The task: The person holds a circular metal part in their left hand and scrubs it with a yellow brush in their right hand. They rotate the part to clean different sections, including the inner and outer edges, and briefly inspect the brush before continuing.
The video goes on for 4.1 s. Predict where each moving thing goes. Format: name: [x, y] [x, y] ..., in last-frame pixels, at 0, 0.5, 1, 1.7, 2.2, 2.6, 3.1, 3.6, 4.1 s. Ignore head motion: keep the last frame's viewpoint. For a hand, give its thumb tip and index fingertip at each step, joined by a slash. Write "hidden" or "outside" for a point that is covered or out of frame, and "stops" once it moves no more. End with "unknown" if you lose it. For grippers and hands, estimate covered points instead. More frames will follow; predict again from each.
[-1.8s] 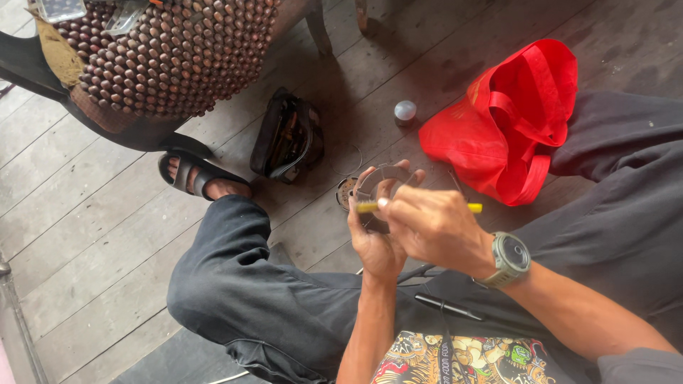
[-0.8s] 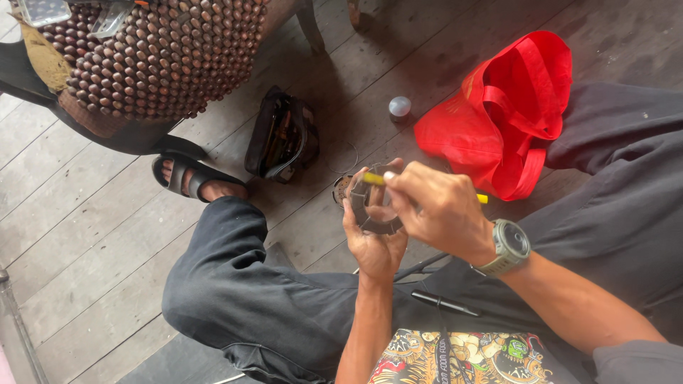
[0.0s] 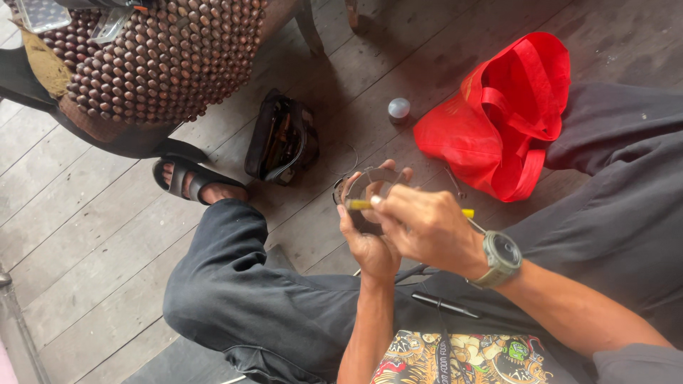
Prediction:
yellow-handled wire brush: [410, 209] [416, 199] [419, 196] [430, 184] [429, 177] [440, 165] [424, 177] [443, 164] [429, 169]
left hand: [339, 209]/[354, 176] [340, 208]/[355, 175] [341, 212]/[356, 179] [348, 207]/[365, 174] [350, 203]/[376, 176] [349, 204]/[376, 176] [350, 203]/[375, 173] [339, 205]/[365, 175] [336, 205]/[363, 175]
right hand: [377, 209]/[382, 217] [384, 195]/[391, 203] [387, 195]/[393, 206] [396, 183]/[401, 190] [397, 186]/[402, 194] [406, 176]/[411, 184] [394, 187]/[398, 195] [409, 171]/[412, 178] [395, 175]/[399, 183]

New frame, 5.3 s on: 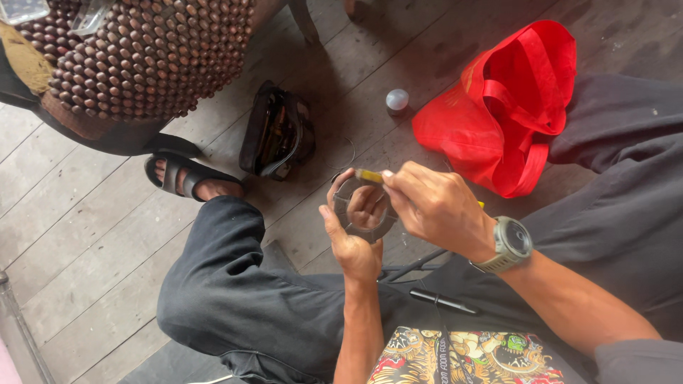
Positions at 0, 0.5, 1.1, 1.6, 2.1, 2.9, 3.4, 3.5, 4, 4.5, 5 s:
grooved metal ring disc: [366, 206] [354, 209] [344, 212] [343, 212] [338, 210] [338, 211] [337, 211] [337, 211] [333, 211] stops
yellow-handled wire brush: [418, 190] [416, 200] [413, 207] [419, 205] [423, 216] [418, 229] [420, 227] [420, 224] [410, 234] [410, 234] [419, 222]
left hand: [320, 214]/[345, 175] [303, 221]/[334, 179] [296, 225]/[320, 185] [295, 219]/[321, 181] [292, 216]/[318, 180] [292, 218]/[316, 181] [291, 219]/[314, 183] [291, 219]/[313, 182] [287, 224]/[307, 185] [287, 226]/[305, 187] [285, 231]/[302, 190]
right hand: [389, 185]/[396, 195] [390, 197]/[398, 204] [385, 203]/[388, 209] [389, 204]/[395, 211] [390, 220]/[400, 227] [385, 235]/[394, 240] [385, 230]/[396, 238] [384, 232]/[396, 236] [377, 242]/[388, 246] [375, 243]/[388, 248] [381, 226]/[395, 233]

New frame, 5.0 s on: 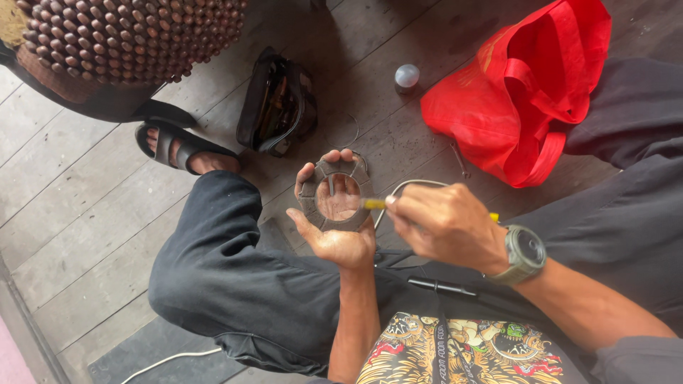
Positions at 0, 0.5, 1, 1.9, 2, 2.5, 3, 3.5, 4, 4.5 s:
grooved metal ring disc: [336, 196] [334, 195] [336, 194] [350, 187] [358, 182] [392, 154] [408, 165] [399, 170] stops
yellow-handled wire brush: [429, 210] [431, 206] [422, 217] [452, 135] [457, 129] [443, 159] [451, 146] [437, 159] [431, 167] [439, 159]
left hand: [286, 213]/[305, 170] [285, 214]/[303, 171] [286, 212]/[306, 169] [296, 198]/[319, 154] [302, 191]/[329, 149] [345, 157]/[362, 120] [362, 160]/[411, 137] [367, 170]/[400, 144] [370, 165]/[403, 140] [369, 167]/[402, 138]
right hand: [389, 213]/[402, 221] [391, 208]/[405, 215] [384, 222]/[397, 229] [454, 141]/[460, 133] [461, 136]/[465, 129] [425, 152]/[436, 131] [434, 150]/[438, 134] [417, 153]/[416, 154] [407, 162]/[407, 165] [417, 151]/[416, 153]

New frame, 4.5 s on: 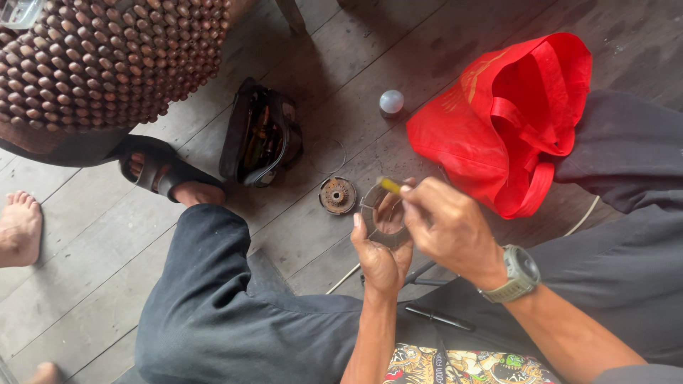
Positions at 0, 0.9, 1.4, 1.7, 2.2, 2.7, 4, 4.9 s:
yellow-handled wire brush: [429, 209] [430, 218] [430, 218] [429, 217] [420, 228] [419, 235] [434, 212] [434, 220]
left hand: [358, 215]/[390, 181] [353, 216]/[388, 186] [347, 226]/[377, 198] [345, 222]/[378, 195] [346, 221]/[390, 195] [341, 218]/[394, 203] [336, 221]/[385, 182] [343, 216]/[398, 188]
right hand: [405, 201]/[405, 202] [399, 210]/[399, 215] [395, 212]/[399, 224] [399, 211]/[405, 221] [386, 223]/[392, 235] [384, 233]/[395, 246] [405, 208]/[404, 212] [399, 219]/[405, 229]

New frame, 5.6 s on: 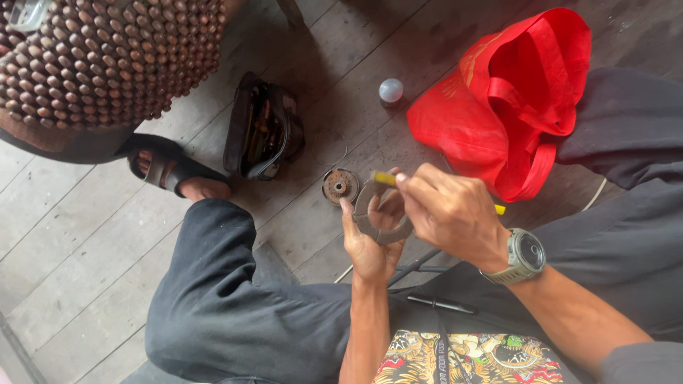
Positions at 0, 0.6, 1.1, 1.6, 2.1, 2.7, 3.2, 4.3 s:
grooved metal ring disc: [384, 210] [382, 207] [390, 203] [411, 193] [416, 189] [417, 175] [409, 155] [400, 162]
yellow-handled wire brush: [437, 193] [434, 193] [428, 207] [467, 184] [464, 170] [487, 165] [461, 110] [440, 148]
left hand: [340, 201]/[393, 171] [338, 200]/[393, 170] [345, 197]/[399, 166] [365, 185]/[417, 158] [372, 182]/[415, 160] [367, 167]/[419, 144] [358, 142]/[407, 112] [355, 164]/[400, 123]
right hand: [405, 187]/[409, 199] [404, 190]/[407, 199] [396, 208]/[400, 215] [448, 185]/[441, 178] [460, 172]/[455, 151] [487, 148]/[476, 127] [453, 115]/[444, 90] [438, 156]/[419, 148]

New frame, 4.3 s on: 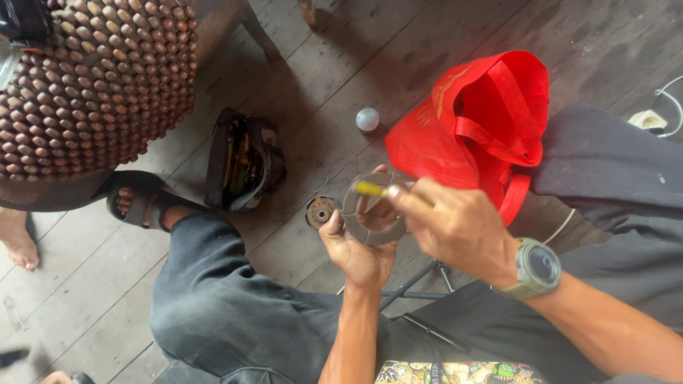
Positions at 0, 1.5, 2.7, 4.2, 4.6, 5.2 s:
yellow-handled wire brush: [411, 198] [437, 184] [409, 204] [411, 213] [412, 214] [407, 217]
left hand: [331, 212]/[374, 169] [326, 214]/[367, 169] [332, 214]/[374, 180] [326, 216]/[383, 188] [326, 207]/[380, 183] [332, 209]/[389, 183]
right hand: [410, 206]/[390, 199] [438, 176]/[426, 159] [404, 207]/[398, 210] [404, 221]/[400, 225] [406, 223]/[403, 226] [401, 222]/[393, 231]

